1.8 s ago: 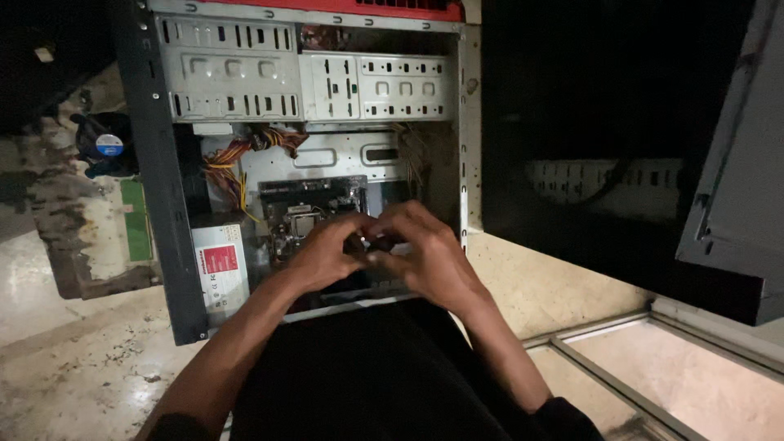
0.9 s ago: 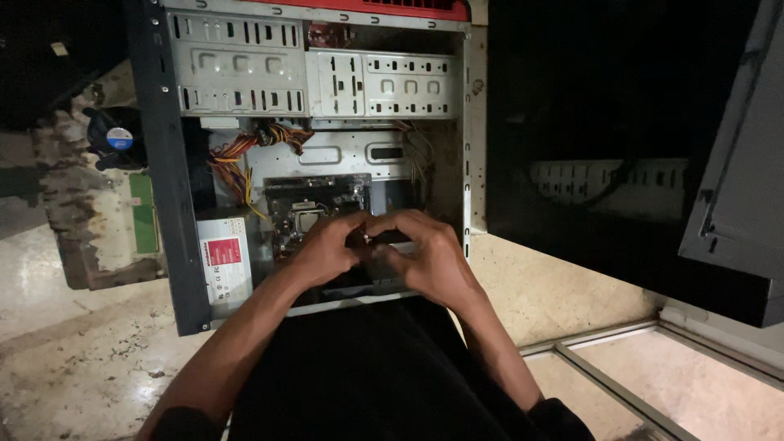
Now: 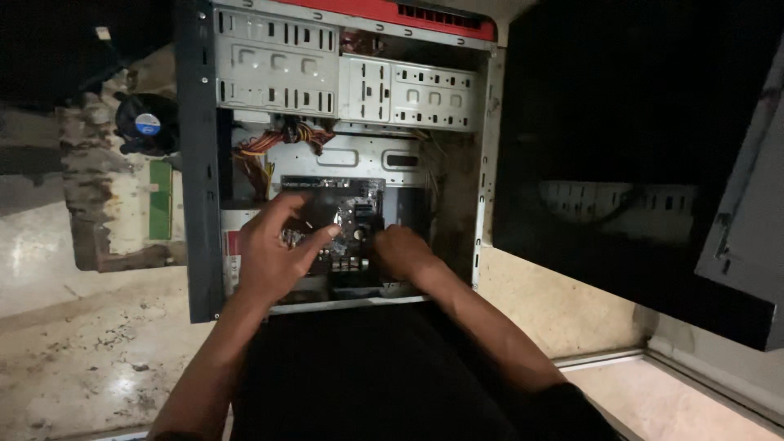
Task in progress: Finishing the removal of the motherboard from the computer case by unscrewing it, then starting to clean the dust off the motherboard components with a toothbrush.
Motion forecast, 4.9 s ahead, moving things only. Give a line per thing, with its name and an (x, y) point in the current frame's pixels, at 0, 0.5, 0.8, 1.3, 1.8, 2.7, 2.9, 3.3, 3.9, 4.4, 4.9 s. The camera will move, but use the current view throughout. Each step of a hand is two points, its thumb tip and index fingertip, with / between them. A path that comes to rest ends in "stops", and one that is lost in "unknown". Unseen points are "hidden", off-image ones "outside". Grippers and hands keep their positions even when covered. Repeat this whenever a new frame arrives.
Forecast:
black-handled screwdriver: (317, 214) (310, 212) (327, 219) (403, 241) (402, 249) (399, 275) (393, 281) (391, 278) (397, 262) (388, 261) (388, 260)
left hand: (332, 226)/(317, 204) (330, 221)/(313, 202) (340, 226)/(326, 206) (408, 257)/(411, 236) (395, 260)/(407, 223) (385, 272)/(408, 257) (373, 274)/(391, 272) (388, 280)/(394, 277) (398, 277)/(401, 252) (400, 270)/(403, 254) (384, 268)/(393, 258)
right hand: (378, 251)/(386, 256) (377, 259)/(381, 255) (381, 241)/(376, 233) (410, 255)/(413, 233) (407, 260)/(409, 240) (408, 295)/(395, 278) (408, 301)/(390, 279) (399, 290)/(384, 280) (392, 272)/(397, 256) (392, 268)/(393, 259) (392, 275)/(389, 266)

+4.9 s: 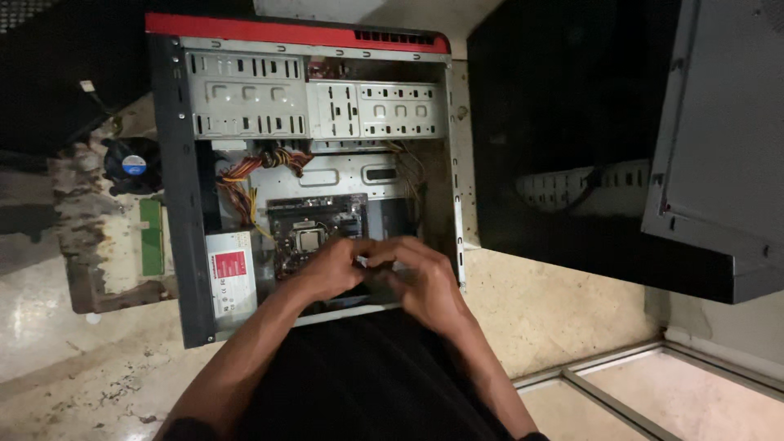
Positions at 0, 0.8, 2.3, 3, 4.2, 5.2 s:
black-handled screwdriver: (372, 265) (351, 237) (341, 223) (340, 220) (337, 216) (334, 215)
left hand: (372, 274)/(379, 264) (366, 259)/(362, 234) (342, 234)/(341, 209) (343, 232)/(339, 209) (342, 230)/(335, 209) (337, 224)/(334, 200)
right hand: (374, 276)/(370, 266) (395, 244)/(394, 235) (354, 250)/(370, 263) (368, 267)/(376, 265) (366, 266)/(376, 267) (360, 267)/(373, 267)

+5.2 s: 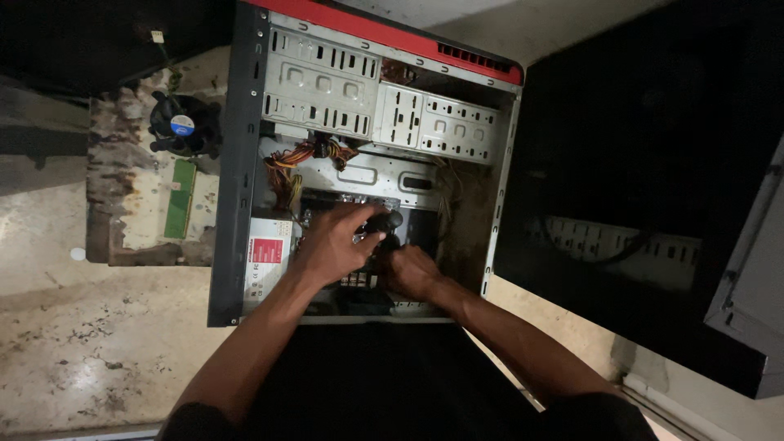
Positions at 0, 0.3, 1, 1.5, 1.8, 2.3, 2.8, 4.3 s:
right hand: (383, 273)/(394, 274) (385, 272)/(395, 274) (386, 270)/(395, 273) (390, 274)/(397, 275) (393, 272)/(399, 274) (397, 284)/(401, 278) (383, 273)/(389, 278) (395, 257)/(396, 252)

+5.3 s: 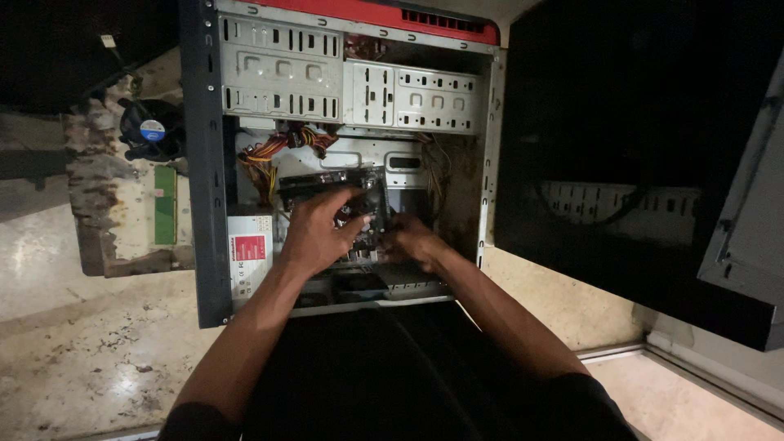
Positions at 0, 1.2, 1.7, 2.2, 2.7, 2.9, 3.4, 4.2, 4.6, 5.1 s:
black-handled screwdriver: (360, 203) (356, 197) (357, 194) (359, 194) (357, 195) (356, 197) (357, 198) (347, 202) (393, 250) (347, 270)
black motherboard: (334, 222) (339, 215) (342, 208) (343, 205) (343, 207) (338, 209) (339, 210) (332, 210) stops
left hand: (365, 218)/(364, 195) (364, 209)/(358, 186) (364, 212)/(359, 189) (363, 213)/(360, 192) (360, 210)/(359, 192) (360, 212)/(357, 194) (358, 211)/(357, 192) (365, 218)/(365, 202) (409, 264)/(405, 228) (351, 274)/(350, 247)
right hand: (378, 252)/(376, 232) (388, 233)/(389, 220) (393, 228)/(406, 205) (397, 222)/(390, 210) (393, 224)/(391, 217) (397, 227)/(402, 239) (396, 230)/(377, 221) (400, 217)/(404, 216) (423, 236)/(403, 241) (373, 273)/(378, 237)

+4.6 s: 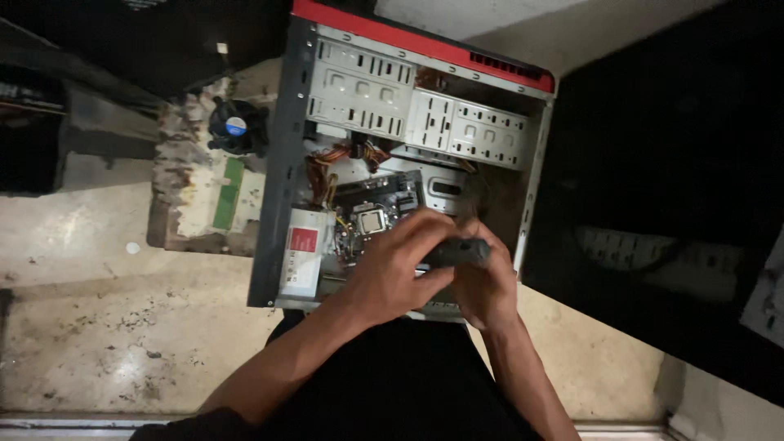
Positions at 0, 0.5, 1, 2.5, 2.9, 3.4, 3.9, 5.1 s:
black-handled screwdriver: (448, 254) (407, 264) (506, 280) (491, 282) (474, 266) (440, 220) (435, 222) (398, 227)
left hand: (461, 269)/(463, 235) (407, 270)/(414, 243) (328, 247)/(324, 220) (328, 185)/(332, 179) (363, 245)/(361, 247) (353, 241)/(350, 232) (359, 240)/(352, 233) (366, 256)/(362, 250)
right hand: (477, 246)/(455, 249) (433, 268)/(440, 238) (569, 328)/(583, 267) (454, 281)/(467, 252) (447, 261)/(458, 254) (435, 229)/(444, 228) (421, 233)/(436, 226) (393, 242)/(385, 204)

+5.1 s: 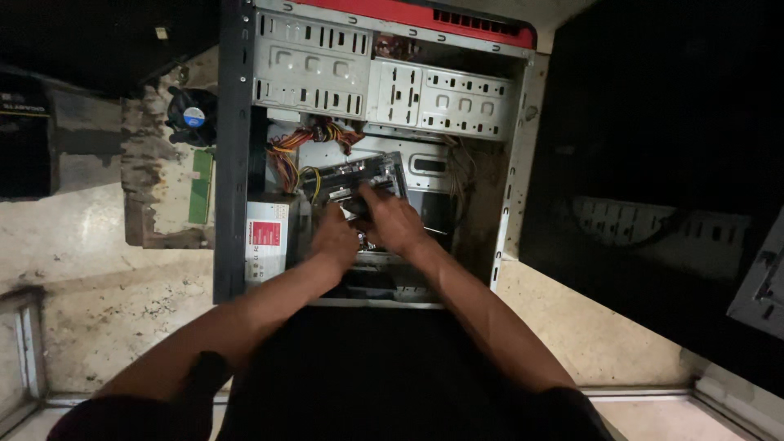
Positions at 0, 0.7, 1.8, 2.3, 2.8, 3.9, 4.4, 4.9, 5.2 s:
yellow and black power cable: (315, 184) (317, 185) (303, 195) (299, 199) (300, 203) (281, 170) (262, 182) (321, 204) (303, 178)
left hand: (353, 243)/(349, 237) (338, 231)/(335, 238) (343, 230)/(338, 238) (346, 232)/(329, 233) (344, 236)/(334, 242) (310, 198)/(307, 198) (214, 172)/(203, 157) (311, 215)/(318, 198) (324, 219)/(334, 203)
right hand: (369, 230)/(359, 191) (356, 226)/(357, 187) (358, 212)/(360, 185) (361, 213)/(361, 190) (354, 216)/(360, 193) (347, 218)/(356, 192) (342, 226)/(358, 191) (343, 221)/(355, 200) (333, 221)/(350, 195)

